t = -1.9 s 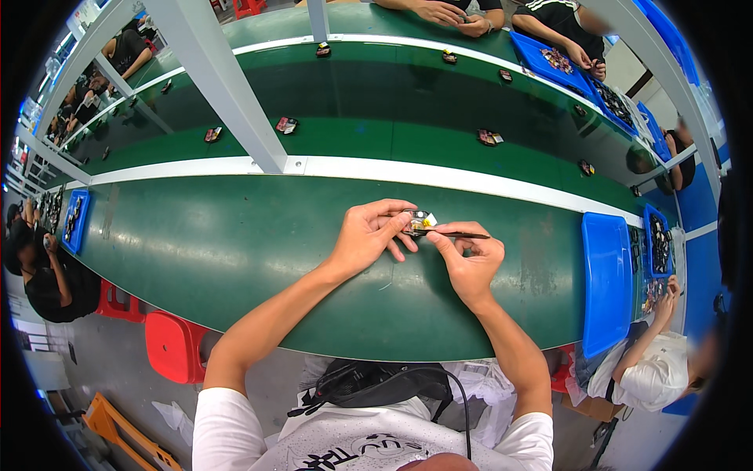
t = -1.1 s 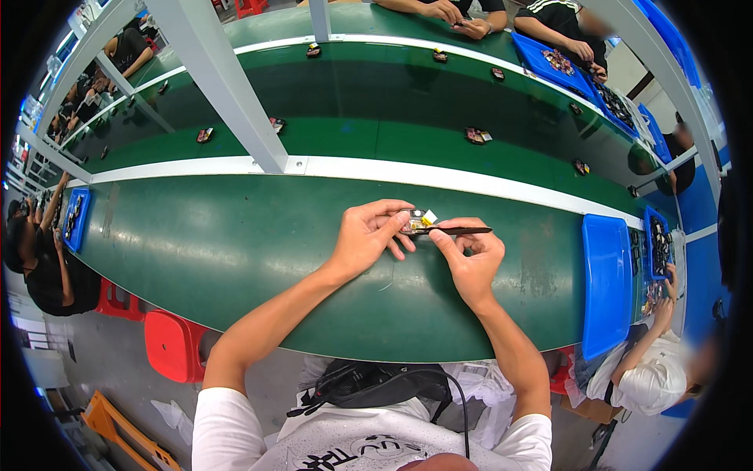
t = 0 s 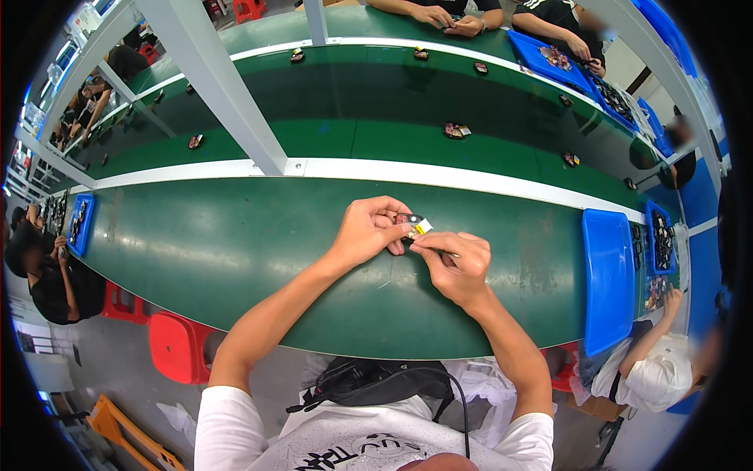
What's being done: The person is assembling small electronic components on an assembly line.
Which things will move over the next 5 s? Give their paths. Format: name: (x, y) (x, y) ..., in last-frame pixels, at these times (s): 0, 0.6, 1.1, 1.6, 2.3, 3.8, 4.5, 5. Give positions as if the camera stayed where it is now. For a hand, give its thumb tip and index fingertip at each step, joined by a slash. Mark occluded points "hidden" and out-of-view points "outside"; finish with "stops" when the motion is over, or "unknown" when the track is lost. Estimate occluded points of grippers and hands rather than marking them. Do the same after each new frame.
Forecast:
black tweezers: (438, 250) (455, 227) (459, 225) (455, 219) (454, 234) (455, 231) (456, 231) (456, 241)
small black electronic module with battery: (415, 228) (377, 114) (345, 126) stops
small black electronic module with battery: (456, 130) (456, 130) (456, 130) (429, 139) (410, 234) stops
left hand: (407, 226)/(409, 216) (364, 107)/(347, 98) (446, 125)/(436, 128) (427, 124)/(416, 126) (400, 222)/(401, 218) (404, 229)/(409, 220) stops
right hand: (417, 244)/(422, 243) (436, 225)/(446, 220) (444, 224)/(452, 218) (439, 221)/(445, 214) (429, 238)/(437, 233) (430, 237)/(437, 231) (433, 238)/(439, 232) (430, 241)/(436, 238)

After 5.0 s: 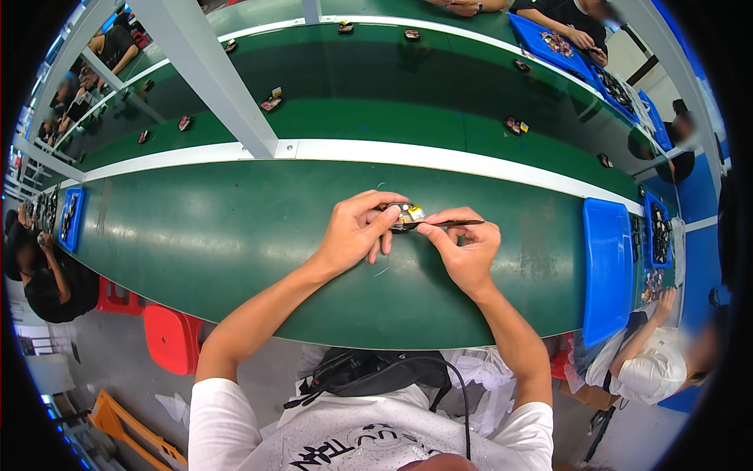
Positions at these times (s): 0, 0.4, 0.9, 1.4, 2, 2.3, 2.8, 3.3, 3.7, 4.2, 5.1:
black tweezers: (451, 224) (449, 224) (448, 224) (445, 229) (432, 244) (429, 243) (442, 207) (453, 205) (454, 209) (453, 209) (442, 210)
small black electronic module with battery: (407, 217) (407, 219) (406, 219) (406, 219) (403, 219) (403, 219) (360, 109) (349, 111) stops
small black electronic module with battery: (516, 126) (516, 126) (516, 126) (516, 126) (516, 126) (516, 126) (516, 126) (516, 126) (516, 126) (516, 126) (431, 107)
left hand: (395, 209)/(404, 203) (396, 211)/(408, 207) (395, 211)/(408, 206) (396, 211)/(407, 205) (398, 216)/(403, 204) (396, 217)/(401, 207) (353, 102)/(342, 101) (505, 441)/(542, 438) (515, 468)/(543, 450) (419, 280)/(462, 288) (418, 93)/(413, 88)
right hand: (423, 223)/(429, 221) (421, 226)/(429, 225) (421, 227)/(428, 222) (418, 231)/(426, 223) (412, 237)/(416, 239) (409, 238)/(412, 240) (428, 202)/(435, 199) (440, 203)/(446, 196) (439, 203)/(446, 197) (439, 206)/(447, 201) (427, 212)/(436, 204)

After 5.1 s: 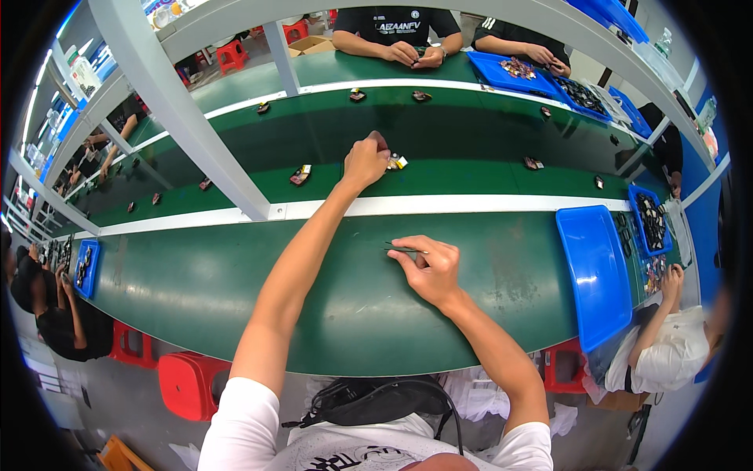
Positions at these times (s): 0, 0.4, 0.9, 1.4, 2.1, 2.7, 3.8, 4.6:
black tweezers: (406, 248) (423, 240) (420, 252) (414, 256) (421, 252) (414, 258) (420, 251) (419, 262)
small black electronic module with battery: (394, 161) (369, 222) (377, 255) (375, 255) (376, 253) (374, 255) (378, 258) (379, 259)
left hand: (385, 151)/(381, 146) (361, 218)/(364, 221) (370, 255)/(372, 247) (371, 257)/(371, 249) (369, 255)/(369, 246) (369, 255)/(370, 248) (370, 257)/(374, 248) (369, 255)/(377, 248)
right hand: (395, 252)/(400, 244) (405, 245)/(411, 237) (400, 258)/(405, 253) (396, 260)/(402, 252) (400, 259)/(406, 253) (395, 263)/(402, 253) (400, 259)/(404, 253) (395, 268)/(401, 260)

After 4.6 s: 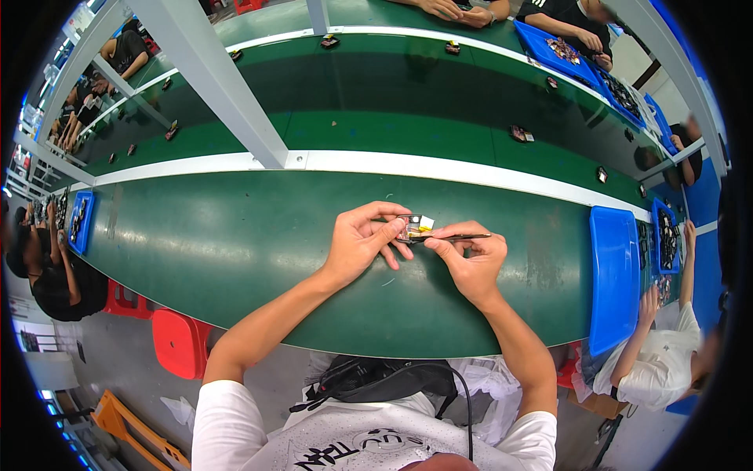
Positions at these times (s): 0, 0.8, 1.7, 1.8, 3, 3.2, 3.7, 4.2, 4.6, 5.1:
black tweezers: (456, 237) (453, 242) (440, 254) (441, 253) (454, 219) (448, 217) (447, 223) (448, 223) (452, 222) (458, 222)
small black electronic module with battery: (414, 228) (413, 228) (413, 231) (413, 230) (293, 121) stops
left hand: (400, 221)/(409, 213) (400, 222)/(408, 213) (403, 227)/(406, 215) (402, 227)/(405, 215) outside (208, 468)/outside (170, 388)/outside (179, 407)/outside outside outside
right hand: (429, 239)/(436, 231) (426, 242)/(434, 234) (420, 246)/(423, 248) (420, 246)/(423, 248) (434, 219)/(442, 213) (434, 217)/(442, 212) (434, 221)/(439, 214) stops

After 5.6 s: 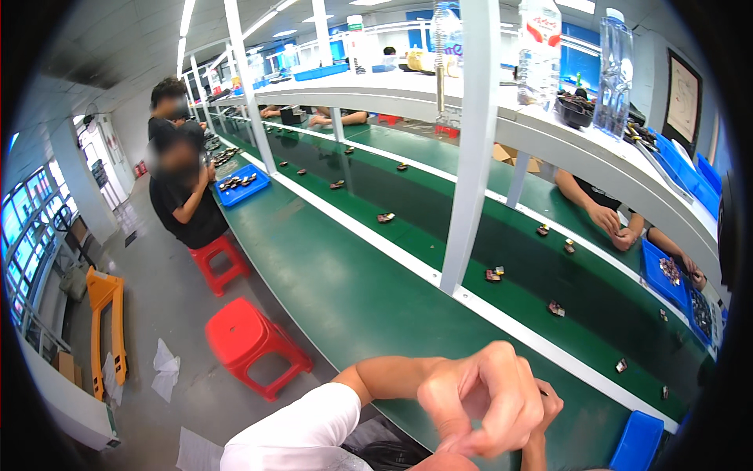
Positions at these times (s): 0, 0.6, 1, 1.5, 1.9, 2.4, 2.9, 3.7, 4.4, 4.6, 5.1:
black tweezers: (542, 393) (527, 387) (525, 386) (529, 391) (543, 390) (544, 394) (541, 395) (534, 392) (538, 395) (541, 396) (550, 404)
small black electronic module with battery: (555, 309) (555, 309) (555, 309) (555, 309) (555, 309) (555, 309) (555, 309) (521, 288) (540, 324) (534, 373) (532, 392)
left hand: outside/(455, 454) (546, 280)/(549, 284) (528, 290)/(532, 283) (259, 320)/(266, 338) (341, 411)/(345, 412) (350, 394)/(356, 396) (314, 385)/(309, 400) (511, 274)/(506, 268) (526, 311)/(524, 308) (517, 361)/(515, 361) (517, 390)/(518, 388)
right hand: (524, 383)/(530, 381) (517, 384)/(525, 382) (517, 385)/(525, 383) (519, 387)/(527, 385) (534, 387)/(541, 384) (535, 389)/(542, 386) (532, 391)/(540, 386) (526, 391)/(533, 388) (528, 393)/(535, 391) (528, 396)/(533, 393) (533, 400)/(539, 398)

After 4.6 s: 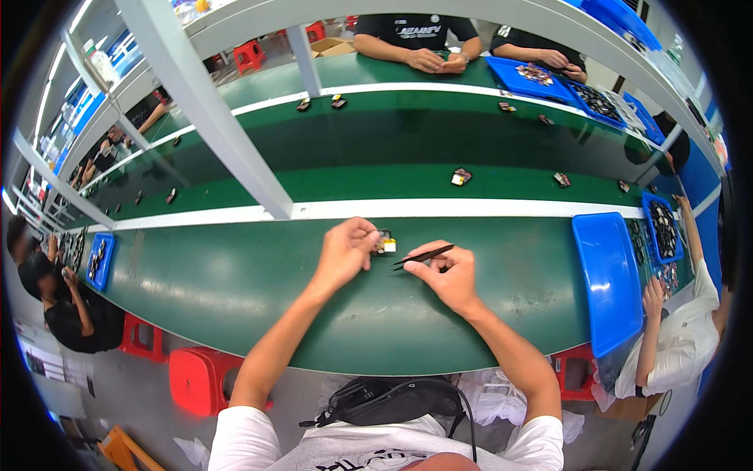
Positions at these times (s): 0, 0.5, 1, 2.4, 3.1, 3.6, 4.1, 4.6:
black tweezers: (425, 256) (438, 259) (438, 264) (446, 262) (444, 268) (448, 266) (447, 266) (441, 271)
small black electronic module with battery: (385, 243) (405, 268) (404, 261) (411, 267) stops
left hand: (376, 236)/(375, 237) (395, 264)/(396, 261) (392, 258)/(394, 252) (397, 257)/(408, 255) stops
right hand: (410, 264)/(413, 257) (417, 265)/(422, 260) (419, 268)/(425, 260) (421, 268)/(428, 262) (421, 272)/(426, 266) (424, 270)/(430, 265) (425, 271)/(431, 263) (421, 275)/(427, 269)

